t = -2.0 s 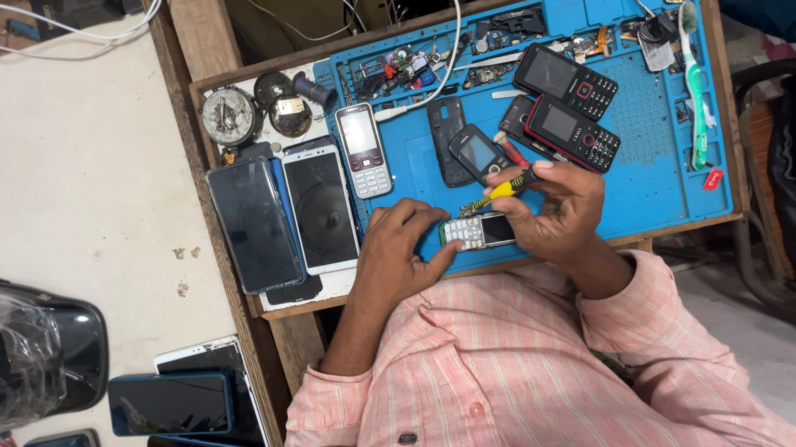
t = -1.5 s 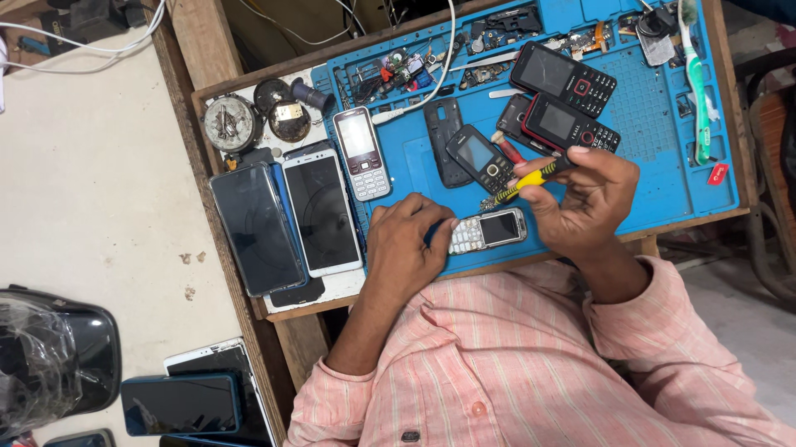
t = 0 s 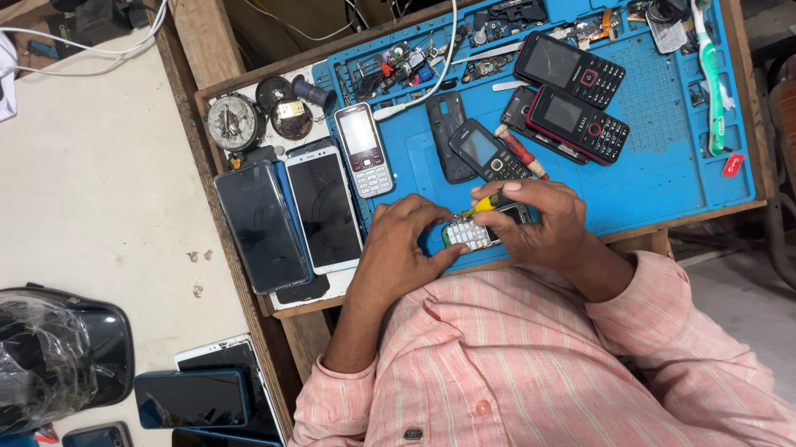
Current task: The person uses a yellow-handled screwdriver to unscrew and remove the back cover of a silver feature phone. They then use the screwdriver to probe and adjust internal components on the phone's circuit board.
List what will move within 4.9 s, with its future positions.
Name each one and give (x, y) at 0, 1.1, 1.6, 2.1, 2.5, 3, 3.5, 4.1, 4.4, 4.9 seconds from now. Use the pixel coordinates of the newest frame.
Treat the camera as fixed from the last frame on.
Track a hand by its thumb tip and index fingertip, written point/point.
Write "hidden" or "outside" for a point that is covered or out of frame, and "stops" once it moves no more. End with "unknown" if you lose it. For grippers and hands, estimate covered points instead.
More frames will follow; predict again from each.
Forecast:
yellow and black screwdriver: (484, 205) (496, 234) (493, 234) (502, 228) (497, 229) (502, 234) (526, 208) (515, 203) (520, 193) (531, 185)
silver feature phone with green edge: (485, 230) (518, 268) (506, 257) (501, 252) (499, 251) (499, 253) (506, 258) stops
left hand: (467, 254)/(449, 220) (489, 281)/(466, 235) (485, 281)/(463, 238) (481, 280)/(459, 238) (485, 281)/(459, 240) (486, 284)/(460, 242) (482, 248)/(472, 240) (476, 233)/(481, 223) (469, 228)/(482, 211) (419, 211)/(413, 187)
right hand: (477, 218)/(511, 186) (479, 243)/(514, 221) (482, 249)/(518, 226) (486, 239)/(530, 217) (482, 245)/(523, 218) (489, 246)/(532, 222) (519, 216)/(575, 175) (509, 217)/(546, 166) (514, 208)/(556, 154) (531, 189)/(581, 155)

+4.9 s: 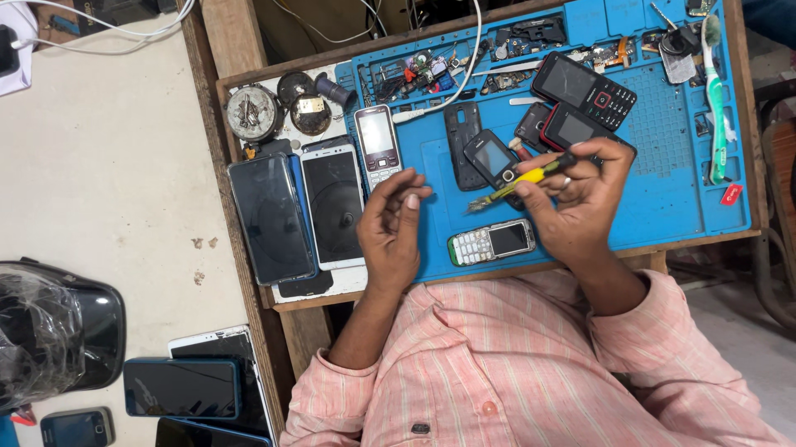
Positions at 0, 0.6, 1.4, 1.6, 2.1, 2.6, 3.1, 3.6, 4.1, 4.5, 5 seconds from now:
yellow and black screwdriver: (525, 180) (498, 210) (522, 193) (517, 201) (511, 206) (510, 207) (508, 208) (507, 200) (502, 201) (497, 205) (495, 206)
left hand: (415, 197)/(411, 173) (406, 198)/(399, 175) (455, 221)/(444, 192) (459, 220)/(452, 196) (460, 220)/(454, 202) (459, 219)/(452, 203) (459, 219)/(449, 201) (457, 217)/(448, 197) (456, 215)/(442, 202) stops
right hand: (524, 184)/(575, 154) (489, 221)/(493, 211) (525, 194)/(535, 179) (521, 201)/(527, 192) (515, 207)/(520, 200) (507, 213)/(520, 202) (505, 213)/(519, 196) (506, 207)/(529, 172) (501, 211)/(519, 179) (495, 214)/(513, 186) (493, 217)/(510, 190)

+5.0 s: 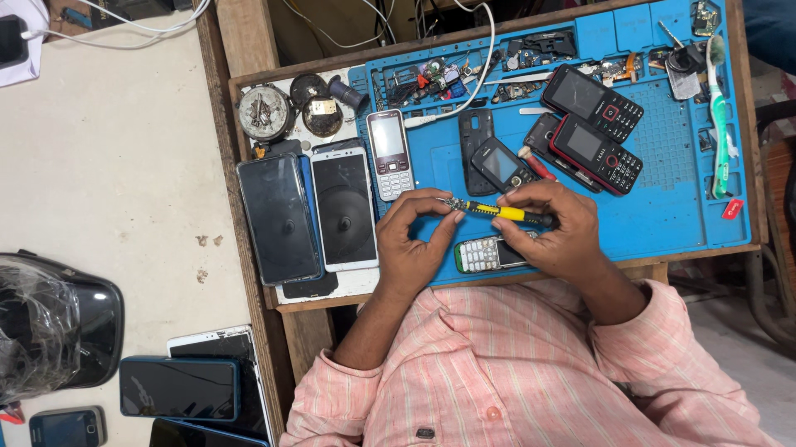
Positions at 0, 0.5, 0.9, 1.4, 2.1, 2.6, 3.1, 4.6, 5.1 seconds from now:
yellow and black screwdriver: (500, 211) (501, 211) (502, 210) (504, 212) (503, 211) (505, 211) (509, 212) (555, 197) (533, 216)
right hand: (497, 222)/(515, 195) (495, 221)/(514, 199) (497, 220)/(513, 199) (494, 221)/(518, 198) (495, 217)/(515, 202) (499, 215)/(519, 205) (497, 220)/(518, 206) (537, 204)/(570, 190) (521, 218)/(547, 208)

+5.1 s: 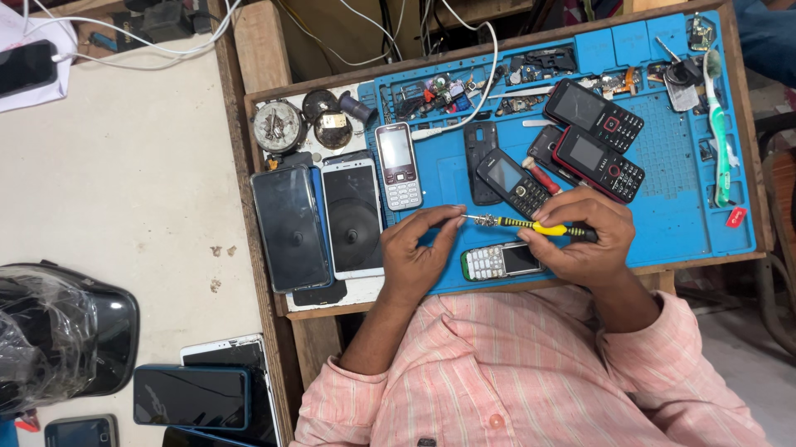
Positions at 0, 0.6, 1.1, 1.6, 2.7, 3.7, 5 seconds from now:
yellow and black screwdriver: (535, 227) (537, 227) (559, 214) (547, 240) (528, 251) (649, 285) (529, 264)
silver feature phone with green edge: (504, 261) (504, 261) (504, 261) (504, 261) (504, 261) (496, 279) (520, 251)
left hand: (460, 219)/(458, 208) (466, 223)/(460, 210) (463, 221)/(462, 212) (472, 226)/(478, 217) (477, 264)/(479, 255) (487, 331)/(491, 273) (497, 276)/(499, 225)
right hand: (523, 229)/(548, 219) (524, 232)/(548, 220) (548, 225)/(590, 197) (529, 242)/(584, 230) (517, 256)/(575, 251) (610, 273)/(750, 320) (510, 276)/(560, 251)

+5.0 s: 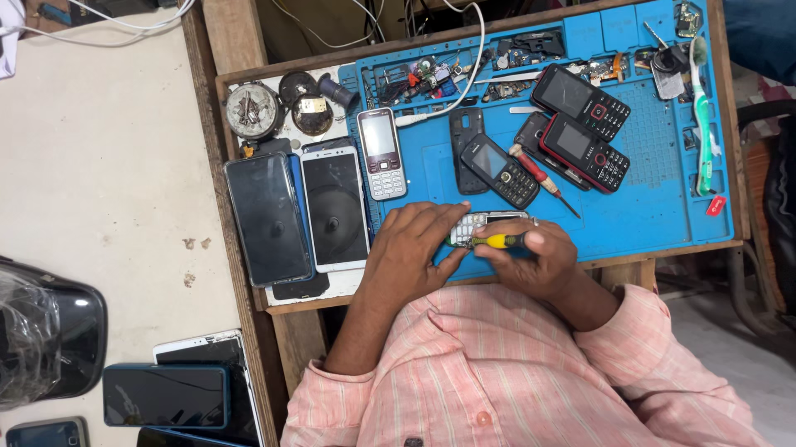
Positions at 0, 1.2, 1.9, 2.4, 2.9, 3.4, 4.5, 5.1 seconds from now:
yellow and black screwdriver: (495, 241) (500, 216) (488, 207) (483, 198) (476, 195) (467, 204) (643, 144) (512, 191)
silver feature phone with green edge: (489, 228) (491, 238) (489, 236) (485, 234) (484, 234) (481, 233) (486, 223) (473, 220)
left hand: (465, 254)/(467, 203) (469, 266)/(468, 201) (471, 264)/(459, 194) (466, 261)/(454, 189) (465, 261)/(444, 180) (463, 260)/(444, 180) (467, 255)/(457, 217) (479, 258)/(465, 218)
right hand: (477, 253)/(523, 228) (486, 229)/(536, 203) (463, 225)/(498, 176) (461, 219)/(491, 171) (459, 214)/(484, 179) (457, 218)/(470, 191) (637, 154)/(713, 114) (510, 204)/(549, 161)

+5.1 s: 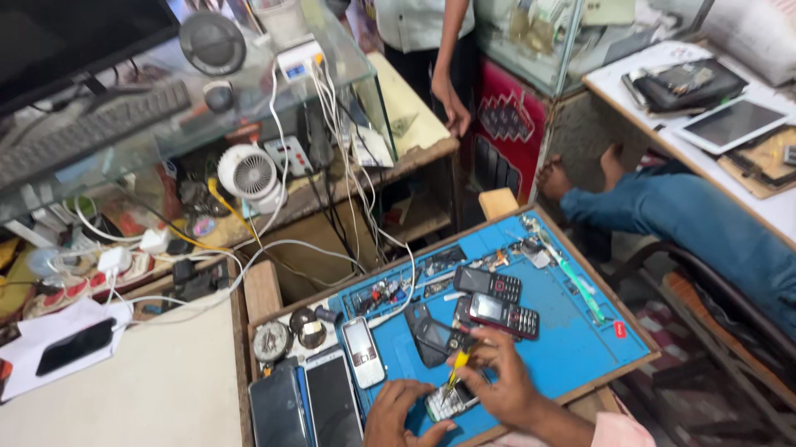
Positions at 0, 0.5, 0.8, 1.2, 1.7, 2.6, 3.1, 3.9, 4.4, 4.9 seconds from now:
yellow and black screwdriver: (460, 361) (452, 359) (454, 355) (453, 355) (456, 360) (453, 380) (483, 360) (477, 358) (467, 371) (473, 361)
silver feature phone with green edge: (453, 399) (446, 382) (448, 382) (452, 383) (457, 391) (455, 396) (463, 390) (457, 381) stops
left hand: (449, 425)/(430, 390) (437, 379)/(428, 368) (434, 374)/(426, 364) (431, 382)/(428, 376) (431, 398)/(429, 393) (420, 404)/(416, 402) (433, 402)/(429, 394) (436, 392)/(431, 384) (437, 390)/(436, 384) (446, 406)/(434, 387)
right hand: (464, 373)/(478, 333) (454, 369)/(468, 329) (454, 362)/(468, 324) (456, 367)/(470, 329) (456, 376)/(472, 337) (455, 389)/(464, 352) (485, 369)/(510, 337) (478, 367)/(504, 336) (470, 384)/(486, 346) (475, 369)/(493, 333)

